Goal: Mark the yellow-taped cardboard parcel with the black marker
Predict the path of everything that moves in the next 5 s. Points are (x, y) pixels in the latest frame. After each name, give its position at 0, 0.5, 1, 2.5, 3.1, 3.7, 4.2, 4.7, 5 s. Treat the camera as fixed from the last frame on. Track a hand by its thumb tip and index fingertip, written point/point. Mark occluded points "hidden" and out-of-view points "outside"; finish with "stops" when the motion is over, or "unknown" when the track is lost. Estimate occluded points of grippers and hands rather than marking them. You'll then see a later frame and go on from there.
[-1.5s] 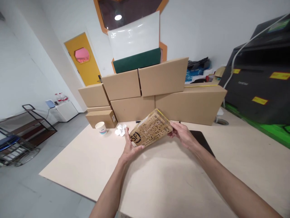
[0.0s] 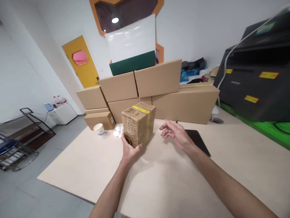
yellow-taped cardboard parcel: (139, 124) (146, 128) (150, 130) (149, 132) (151, 133) (151, 131) (149, 129) (151, 126) (143, 128)
left hand: (142, 144)/(125, 129) (133, 138)/(137, 132) (136, 139)/(136, 132) (135, 140)/(136, 132) (134, 139)/(138, 132) (132, 138)/(137, 132) (129, 136)/(138, 134) (140, 146)/(134, 131) (130, 137)/(131, 134)
right hand: (165, 120)/(164, 127) (165, 120)/(163, 121) (161, 125)/(162, 122) (162, 123)/(162, 121) (163, 123)/(163, 121) (163, 122)/(164, 122) (165, 121)/(163, 118) (168, 119)/(159, 117) (166, 124)/(159, 119)

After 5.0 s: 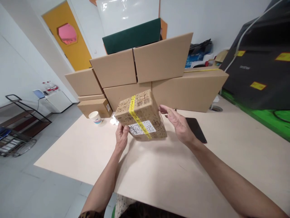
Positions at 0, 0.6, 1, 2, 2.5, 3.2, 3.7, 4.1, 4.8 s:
yellow-taped cardboard parcel: (141, 116) (148, 125) (152, 126) (149, 130) (151, 117) (149, 134) (149, 122) (142, 131) (144, 132)
left hand: (127, 125)/(128, 122) (130, 123)/(134, 130) (139, 128)/(139, 135) (134, 125)/(138, 125) (128, 127)/(132, 117) (138, 128)/(140, 125) (125, 124)/(132, 118) (111, 123)/(125, 117) (124, 121)/(131, 120)
right hand: (168, 112)/(159, 106) (160, 112)/(155, 115) (168, 117)/(163, 122) (166, 120)/(162, 121) (180, 115)/(168, 113) (167, 120)/(166, 122) (183, 117)/(174, 114) (173, 138)/(161, 133) (165, 132)/(165, 143)

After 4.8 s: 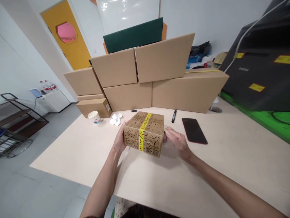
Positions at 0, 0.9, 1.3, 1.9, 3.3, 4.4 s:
yellow-taped cardboard parcel: (145, 133) (152, 125) (155, 123) (155, 129) (150, 124) (149, 124)
left hand: (125, 121)/(131, 120) (139, 135)/(130, 116) (124, 124)/(127, 115) (137, 130)/(136, 119) (125, 120)/(133, 117) (124, 121)/(132, 117)
right hand: (166, 132)/(166, 144) (163, 131)/(160, 121) (165, 139)/(164, 115) (166, 129)/(165, 118) (172, 125)/(167, 121) (171, 124)/(167, 120)

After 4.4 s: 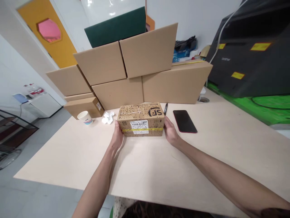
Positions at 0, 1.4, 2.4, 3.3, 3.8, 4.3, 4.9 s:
yellow-taped cardboard parcel: (141, 119) (149, 118) (143, 113) (139, 119) (138, 112) (142, 117) (140, 116)
left hand: (115, 118)/(124, 114) (120, 120)/(126, 113) (128, 124)/(120, 111) (121, 120)/(122, 117) (118, 120)/(115, 112) (121, 120)/(121, 115) (123, 121)/(124, 114)
right hand: (162, 117)/(158, 114) (168, 114)/(161, 112) (166, 109)/(161, 105) (159, 122)/(155, 121) (161, 115)/(158, 119) (161, 114)/(157, 111) (169, 108)/(159, 105)

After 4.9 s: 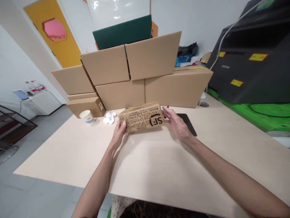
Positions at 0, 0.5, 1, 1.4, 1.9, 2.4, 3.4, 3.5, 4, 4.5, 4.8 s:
yellow-taped cardboard parcel: (142, 117) (151, 109) (142, 113) (141, 116) (139, 121) (141, 115) (136, 117) (138, 117) (143, 121) (141, 121) (139, 120)
left hand: (125, 121)/(126, 115) (124, 125)/(123, 113) (128, 125)/(119, 111) (117, 118)/(124, 120) (114, 118)/(119, 119) (123, 124)/(118, 111) (124, 122)/(114, 111) (128, 125)/(113, 111) (135, 141)/(121, 112) (131, 136)/(121, 114) (130, 135)/(119, 113)
right hand: (171, 111)/(161, 108) (176, 107)/(168, 103) (166, 113)/(159, 112) (167, 117)/(162, 108) (165, 126)/(160, 114) (164, 123)/(160, 113) (161, 125)/(156, 118) (161, 122)/(157, 116) (161, 120)/(158, 116) (164, 114)/(160, 115) (166, 118)/(162, 119)

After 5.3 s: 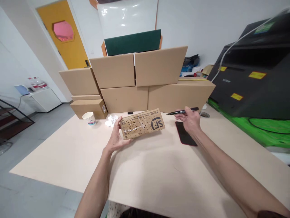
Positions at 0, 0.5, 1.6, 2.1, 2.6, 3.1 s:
black marker: (183, 111) (188, 118) (174, 132) (173, 132) (179, 130) (177, 128)
right hand: (182, 107)/(182, 110) (174, 118)/(174, 120) (161, 128)/(160, 130) (164, 128)/(164, 132) (167, 126)/(166, 129) (165, 124)/(165, 127)

